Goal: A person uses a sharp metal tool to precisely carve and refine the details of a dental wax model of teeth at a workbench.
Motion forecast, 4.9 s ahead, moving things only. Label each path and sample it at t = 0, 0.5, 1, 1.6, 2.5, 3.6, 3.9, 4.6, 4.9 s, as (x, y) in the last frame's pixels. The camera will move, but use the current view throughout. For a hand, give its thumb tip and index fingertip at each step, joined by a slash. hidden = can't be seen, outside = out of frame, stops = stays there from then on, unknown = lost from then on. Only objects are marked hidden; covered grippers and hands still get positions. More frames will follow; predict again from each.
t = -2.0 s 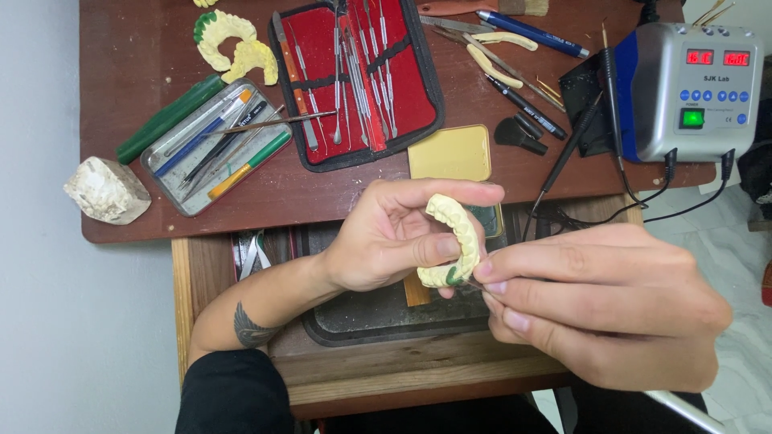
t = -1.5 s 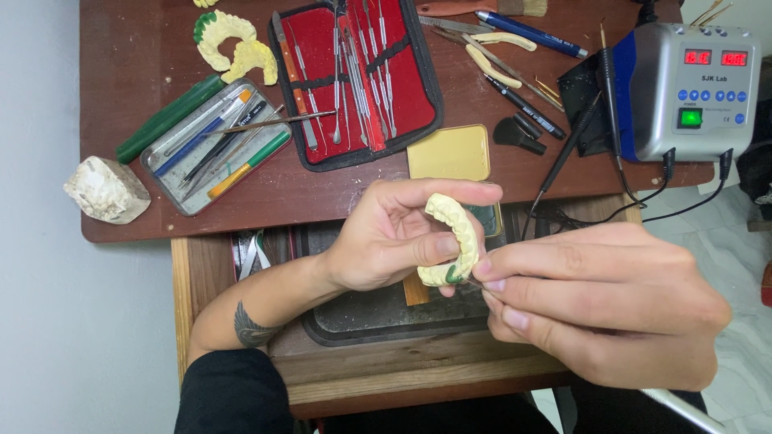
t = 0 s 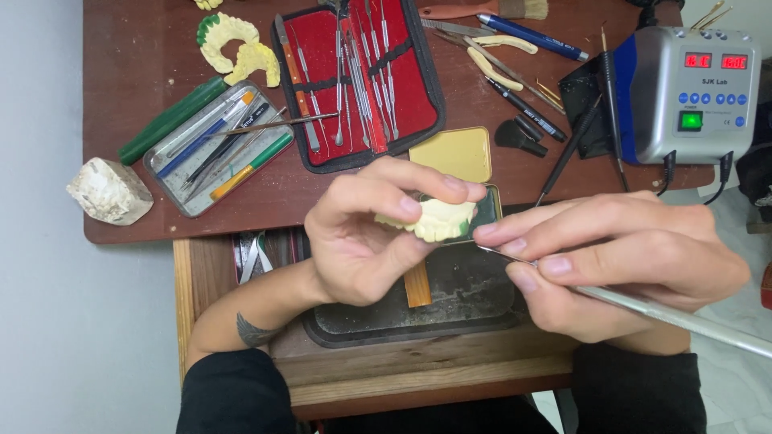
yellow dental arch model with green wax tooth: (439, 221) (447, 250) (449, 251) (454, 244) (438, 254) (440, 253) (439, 251) (429, 253) (426, 251)
scalpel with thick silver handle: (633, 304) (613, 349) (606, 352) (612, 344) (594, 318) (596, 308) (587, 326) (509, 313) (510, 313)
left hand: (426, 235)/(410, 214) (425, 271)/(426, 265) (428, 268)/(432, 265) (432, 254)/(442, 259) (429, 262)/(411, 274) (448, 264)/(410, 264) (436, 269)/(405, 259) (437, 265)/(394, 255) (438, 257)/(393, 249)
right hand: (505, 272)/(542, 271) (489, 277)/(514, 282) (490, 281)/(510, 281) (488, 268)/(513, 275) (466, 259)/(514, 283) (500, 267)/(541, 276) (486, 273)/(525, 283) (475, 293)/(482, 281) (470, 291)/(483, 287)

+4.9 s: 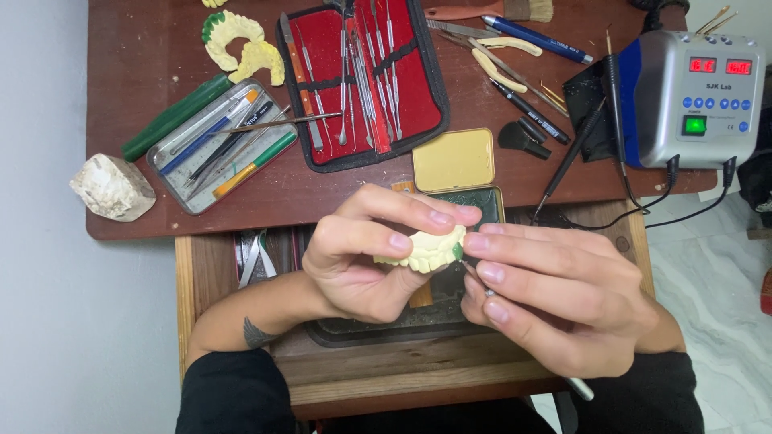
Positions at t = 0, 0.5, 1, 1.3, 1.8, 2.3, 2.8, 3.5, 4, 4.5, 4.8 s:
yellow dental arch model with green wax tooth: (431, 251) (444, 259) (442, 260) (441, 259) (437, 255) (437, 253) (433, 258) (427, 264) (427, 261) (377, 212) (425, 274)
scalpel with thick silver handle: (513, 313) (597, 336) (588, 323) (591, 321) (569, 303) (566, 290) (564, 318) (531, 332) (536, 338) (610, 271) (518, 172)
left hand: (442, 257)/(398, 248) (443, 271)/(417, 272) (439, 270)/(415, 271) (438, 265)/(415, 271) (429, 263)/(411, 268) (435, 258)/(413, 270) (438, 263)/(401, 267) (432, 285)/(396, 268) (432, 276)/(397, 264) (409, 215)/(374, 210) (408, 308)/(439, 308)
right hand: (473, 291)/(486, 287) (489, 281)/(529, 291) (481, 278)/(522, 280) (475, 270)/(523, 283) (476, 259)/(513, 274) (484, 269)/(519, 267) (493, 284)/(525, 286) (460, 280)/(497, 305) (467, 288)/(504, 304) (495, 197)/(527, 205) (435, 105)/(455, 112)

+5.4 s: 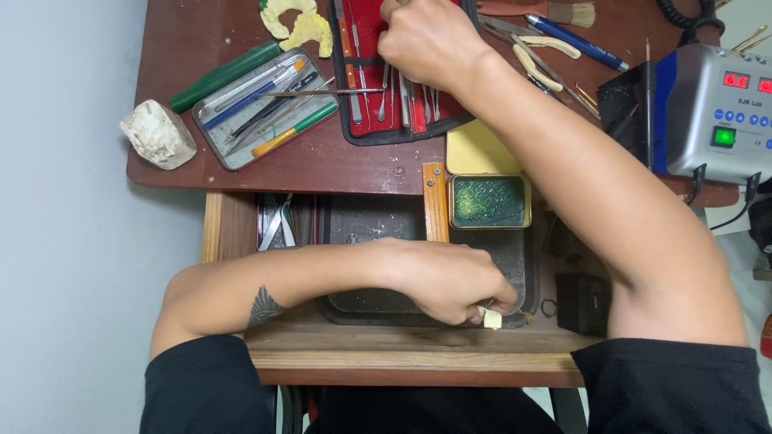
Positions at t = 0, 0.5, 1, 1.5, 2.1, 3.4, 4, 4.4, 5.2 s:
yellow dental arch model with green wax tooth: (490, 317) (473, 302) (446, 252) (444, 258) (436, 264) (429, 202) (427, 205) (421, 217) (427, 238)
scalpel with thick silver handle: (403, 94) (401, 80) (401, 69) stops
slim double-ended metal wax carver: hidden hidden hidden hidden (407, 73) (609, 98) (606, 185) (576, 217) (557, 239)
left hand: (470, 306)/(480, 312) (468, 305)/(486, 299) (467, 268)/(469, 250) (464, 278)/(469, 261) (460, 282)/(463, 265) (432, 212)/(441, 177) (432, 212)/(442, 180) (427, 222)/(435, 191) (418, 244)/(438, 202)
right hand: (402, 41)/(405, 40) (415, 45)/(411, 37) (432, 98)/(432, 98) (416, 131)/(441, 119) (417, 125)/(413, 121) (614, 65)/(547, 88) (556, 191)/(552, 183) (499, 238)/(523, 215) (471, 256)/(490, 241)

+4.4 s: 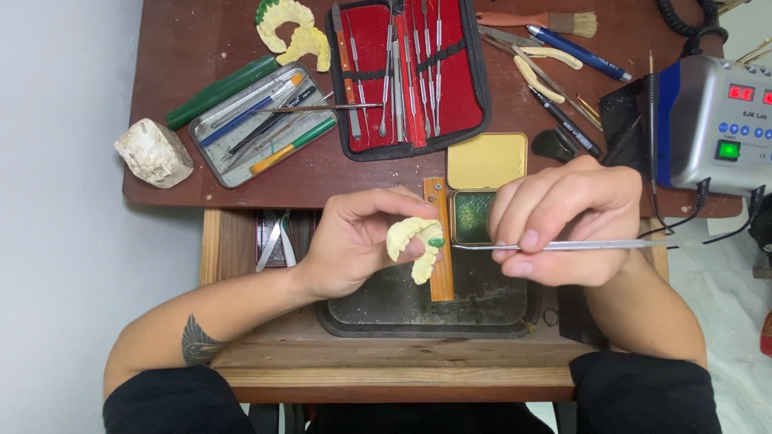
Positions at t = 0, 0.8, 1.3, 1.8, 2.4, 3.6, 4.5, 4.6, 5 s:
yellow dental arch model with green wax tooth: (419, 241) (425, 264) (434, 260) (423, 257) (399, 242) (424, 216) (415, 228) stops
slim double-ended metal wax carver: (577, 245) (558, 267) (569, 268) (561, 273) (564, 263) (546, 246) (531, 275) (531, 274) (531, 285)
left hand: (424, 247)/(432, 214) (416, 272)/(435, 226) (424, 273)/(438, 226) (424, 268)/(426, 225) (420, 256)/(417, 227) (423, 249)/(424, 176) (428, 256)/(420, 221) (429, 257)/(419, 222) (429, 248)/(425, 216)
right hand: (499, 266)/(523, 244) (470, 284)/(490, 271) (469, 269)/(502, 269) (467, 268)/(498, 269) (521, 239)/(524, 212) (525, 236)/(505, 222) (459, 276)/(469, 273) (457, 274)/(469, 276) (455, 266)/(471, 269)

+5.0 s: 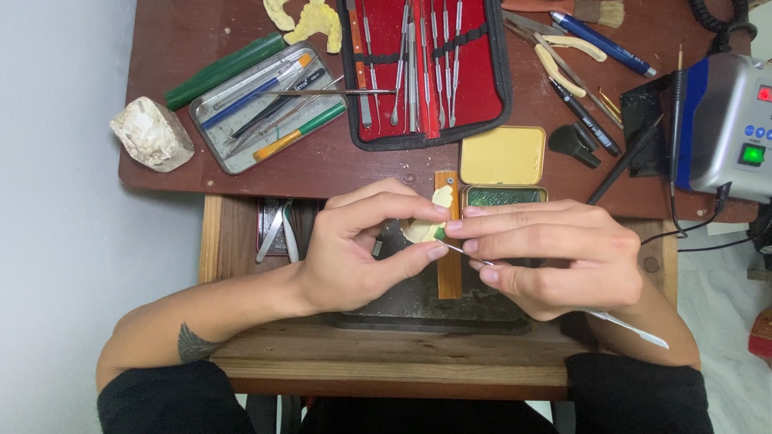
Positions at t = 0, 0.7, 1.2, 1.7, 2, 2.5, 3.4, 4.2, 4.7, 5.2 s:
yellow dental arch model with green wax tooth: (428, 223) (425, 222) (425, 222) (432, 228) (432, 231) (432, 225) (434, 230) (439, 238) (437, 238) (446, 239)
slim double-ended metal wax carver: (555, 293) (544, 297) (542, 296) (570, 269) (567, 267) (561, 271) (565, 294) (590, 298) (584, 286) (588, 285)
left hand: (443, 247)/(441, 214) (440, 246)/(433, 214) (442, 247)/(435, 211) (440, 266)/(425, 209) (442, 270)/(433, 216) (442, 257)/(431, 199) (449, 268)/(434, 207) (447, 262)/(447, 220) (446, 267)/(444, 220) (444, 261)/(454, 226)
right hand: (474, 270)/(489, 273) (474, 278)/(483, 278) (472, 274)/(483, 277) (495, 276)/(518, 276) (484, 265)/(510, 261) (474, 251)/(502, 259) (480, 261)/(500, 274) (489, 265)/(526, 278) (489, 273)/(506, 275) (489, 276)/(515, 277)

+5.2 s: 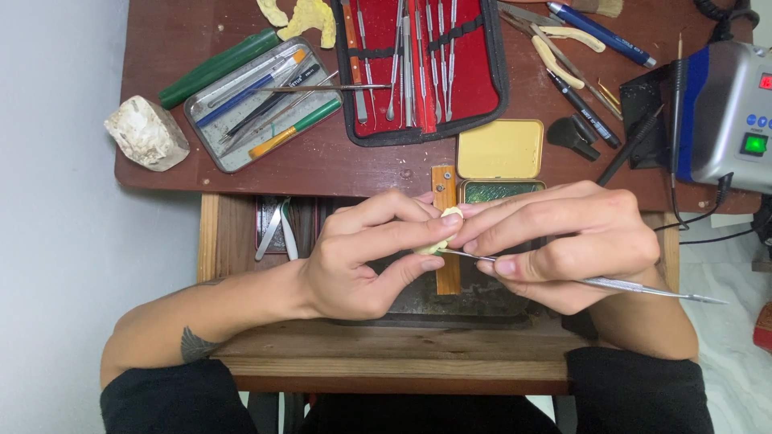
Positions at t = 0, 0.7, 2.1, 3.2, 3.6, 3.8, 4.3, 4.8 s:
yellow dental arch model with green wax tooth: (442, 235) (447, 239) (438, 229) (443, 219) (434, 217) (432, 220) (433, 213) (439, 211)
slim double-ended metal wax carver: (584, 280) (594, 280) (570, 300) (592, 258) (588, 266) (584, 274) (581, 283) (587, 265)
left hand: (440, 258)/(448, 222) (443, 262)/(456, 227) (435, 271)/(429, 219) (439, 247)/(440, 212) (439, 249)/(431, 202) (441, 249)/(430, 204) (439, 238)/(436, 206) (442, 236)/(442, 207)
right hand: (484, 272)/(511, 273) (487, 276)/(520, 274) (470, 271)/(506, 282) (478, 250)/(521, 255) (479, 256)/(516, 257) (469, 256)/(508, 260) (463, 249)/(508, 263) (468, 249)/(504, 254)

